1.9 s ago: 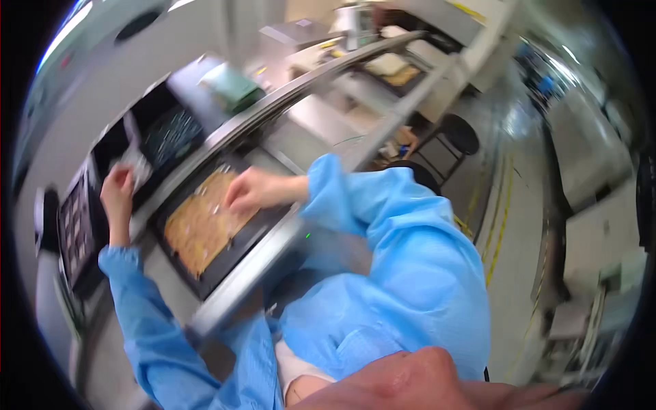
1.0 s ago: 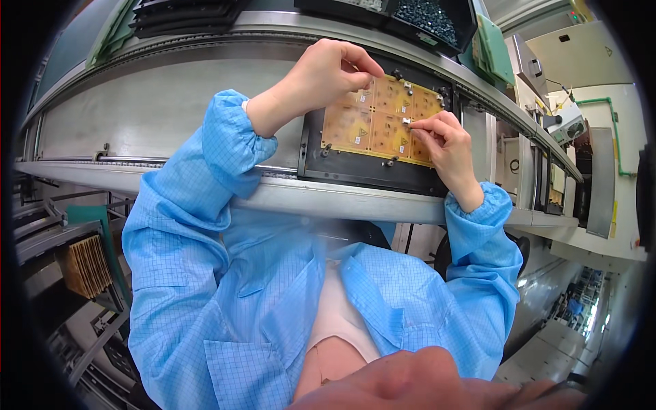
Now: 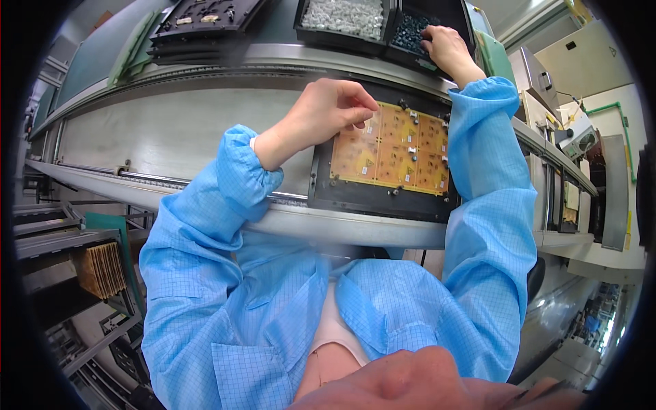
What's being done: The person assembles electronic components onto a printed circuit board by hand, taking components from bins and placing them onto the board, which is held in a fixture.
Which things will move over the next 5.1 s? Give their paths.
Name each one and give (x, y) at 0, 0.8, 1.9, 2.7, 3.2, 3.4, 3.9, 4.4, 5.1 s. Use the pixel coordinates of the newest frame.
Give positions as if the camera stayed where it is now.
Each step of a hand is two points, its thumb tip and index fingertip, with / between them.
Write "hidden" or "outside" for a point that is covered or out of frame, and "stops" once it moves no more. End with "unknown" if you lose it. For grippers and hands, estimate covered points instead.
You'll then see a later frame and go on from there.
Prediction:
small white connector: (360, 124) hidden (382, 111) stops
small dark capacitor: hidden (418, 45) (412, 124) (377, 143) (379, 151) (379, 154) (378, 152) (387, 153) (387, 153)
left hand: (368, 113)/(369, 111) (365, 96)/(365, 95) (333, 19)/(334, 13) (335, 26)/(331, 27) (348, 22)/(343, 22) (353, 17)/(350, 16) (360, 25)/(362, 21) (349, 110)/(356, 103) (363, 110)/(364, 105)
right hand: (423, 43)/(423, 34) (426, 48)/(416, 43) (422, 125)/(414, 119) (399, 144)/(397, 138) (400, 150)/(400, 143) (401, 155)/(401, 148) (403, 153)/(404, 148) (423, 40)/(421, 33) (403, 44)/(409, 42)

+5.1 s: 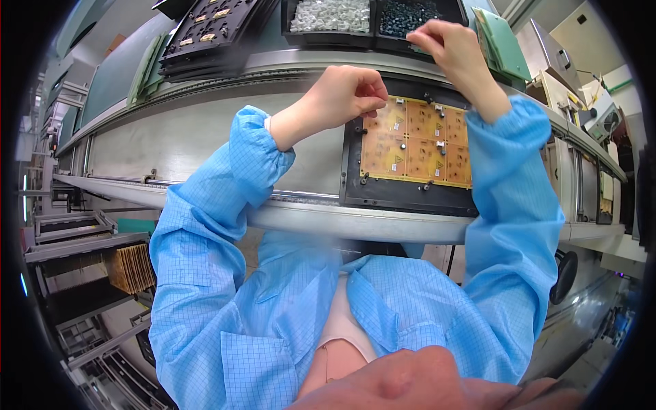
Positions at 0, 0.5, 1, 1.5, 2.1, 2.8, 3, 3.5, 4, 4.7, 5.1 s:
black board fixture: (420, 145) (420, 145) (420, 145) (420, 145) (420, 145) (420, 145) (420, 145) (420, 145) (415, 140) (324, 141) (324, 141)
yellow circuit board: (420, 141) (420, 141) (420, 141) (420, 141) (420, 141) (420, 141) (420, 141) (420, 141) (417, 137) (325, 145) (325, 145)
small white connector: hidden hidden (401, 128) (349, 135) (282, 148) stops
small dark capacitor: (409, 37) (429, 104) (424, 105) (423, 114) (413, 117) (412, 115) (410, 116) (413, 113) (280, 116) stops
left hand: (380, 104)/(380, 99) (391, 127)/(388, 121) (395, 129)/(390, 123) (400, 133)/(395, 128) (394, 135)/(398, 127) (384, 123)/(384, 121) (383, 124)/(383, 120) (381, 146)/(392, 143) (342, 148)/(361, 149) (169, 103)/(177, 91) (159, 65)/(146, 74)
right hand: (413, 36)/(419, 33) (430, 102)/(423, 102) (434, 103)/(424, 104) (447, 109)/(431, 102) (443, 117)/(437, 111) (440, 109)/(444, 108) (439, 110)/(445, 109) (440, 109)/(443, 106) (466, 96)/(463, 91) (443, 103)/(439, 102) (456, 115)/(452, 116)

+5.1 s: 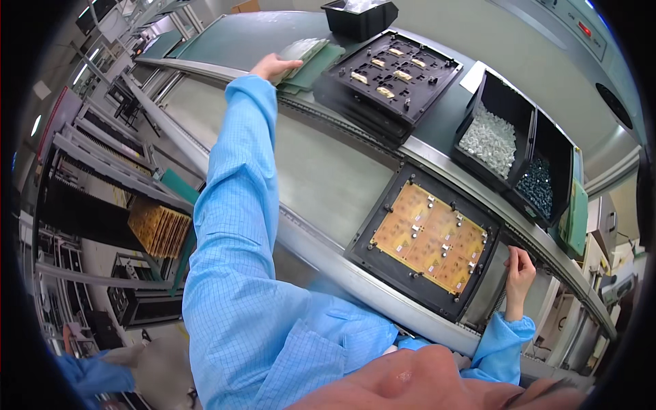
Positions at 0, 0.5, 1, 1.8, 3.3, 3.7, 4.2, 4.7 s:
green cover plate: (298, 57) (306, 32) (444, 196) (443, 207) (439, 232) (442, 232) (443, 226) (448, 224)
left hand: (301, 65)/(282, 63) (304, 56)/(288, 33) (386, 204)/(432, 169) (396, 217)/(435, 184) (391, 233)/(431, 191) (396, 229)/(443, 190) (403, 227)/(440, 192) (394, 213)/(398, 208)
right hand: (514, 249)/(510, 249) (509, 258)/(506, 256) (503, 228)/(500, 225) (495, 223)/(493, 221) (458, 204)/(462, 197) (466, 204)/(463, 197) (429, 245)/(441, 195) (433, 242)/(448, 191)

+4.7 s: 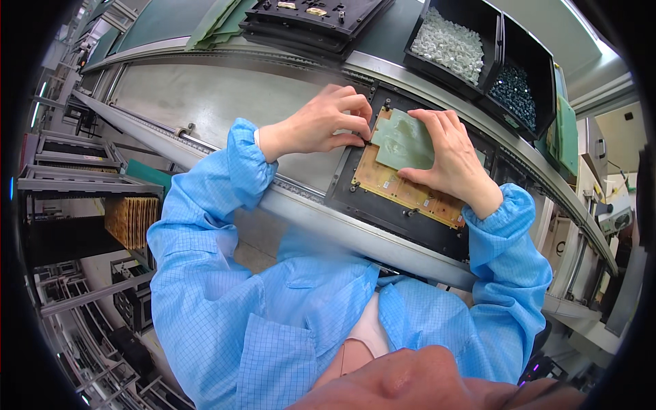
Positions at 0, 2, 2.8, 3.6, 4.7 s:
green cover plate: (422, 149) (418, 134) (420, 133) (416, 123) (422, 130)
left hand: (359, 144)/(361, 138) (332, 116)/(330, 104) (364, 135)/(393, 96) (353, 122)/(386, 90) (365, 131)/(393, 97)
right hand: (410, 170)/(416, 112) (461, 176)/(472, 180) (466, 177)/(475, 179) (462, 164)/(473, 169) (483, 156)/(475, 153)

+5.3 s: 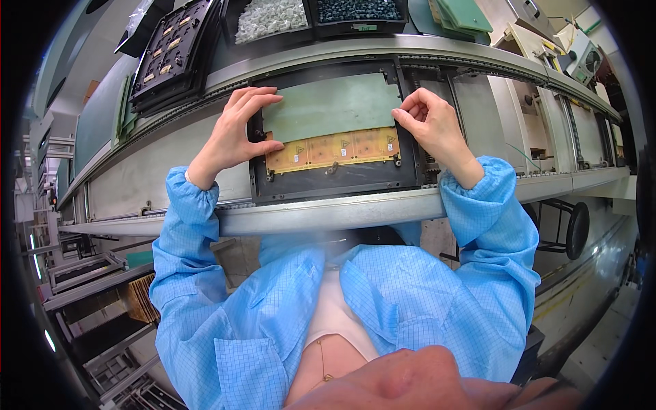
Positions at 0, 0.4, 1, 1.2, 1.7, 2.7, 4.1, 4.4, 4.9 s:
black board fixture: (332, 128) (332, 128) (332, 128) (332, 128) (332, 128) (351, 142) (489, 160) stops
yellow circuit board: (333, 146) (333, 146) (333, 146) (333, 146) (333, 146) (351, 161) (490, 179) stops
green cover plate: (332, 107) (330, 108) (325, 119) (325, 128) (332, 129) (493, 147) stops
black fixture with tape patches: (171, 49) (171, 49) (171, 49) (171, 49) (171, 49) (171, 49) (171, 49) (171, 49) (186, 38)
left hand: (278, 145)/(280, 100) (278, 147)/(280, 100) (288, 153)/(289, 106) (293, 158)/(295, 111) (294, 164)/(299, 128) (260, 129)/(260, 116) (352, 133)/(361, 110) (205, 83)/(214, 89) (170, 68)/(145, 87)
right hand: (396, 110)/(406, 110) (396, 109)/(406, 111) (409, 130)/(413, 122) (409, 139)/(412, 129) (410, 139)/(415, 131) (409, 84)/(410, 82) (373, 186)/(380, 180) (424, 181)/(430, 178) (417, 169)/(425, 166)

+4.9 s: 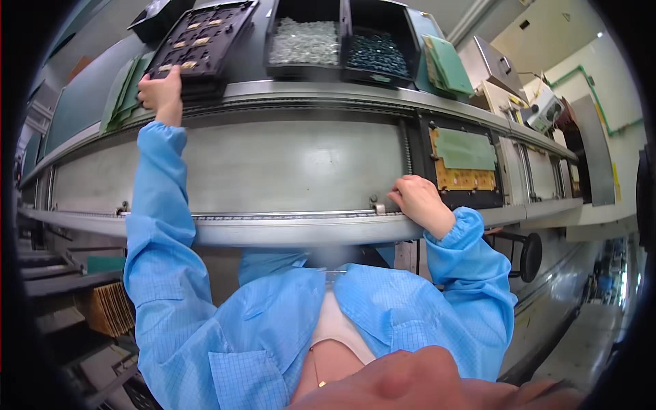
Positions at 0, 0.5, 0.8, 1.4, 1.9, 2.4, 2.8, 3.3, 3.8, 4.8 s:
black fixture with tape patches: (201, 41) (182, 76) (218, 158) (278, 184) (317, 166) (323, 161) stops
left hand: (176, 67)/(146, 79) (132, 145)/(133, 137) (149, 194)/(148, 177) (206, 198)/(203, 169) (252, 164)/(252, 139) (258, 157)/(257, 132) (271, 95)/(249, 68) (264, 60)/(254, 63) (204, 166)/(191, 153) (199, 315)/(190, 311)
right hand: (393, 195)/(400, 193) (362, 178)/(369, 174) (346, 139)/(335, 134) (356, 160)/(348, 159) (385, 165)/(379, 163) (391, 160)/(386, 161) (407, 108)/(421, 95) (412, 68)/(420, 76) (455, 75)/(462, 70) (391, 169)/(383, 156)

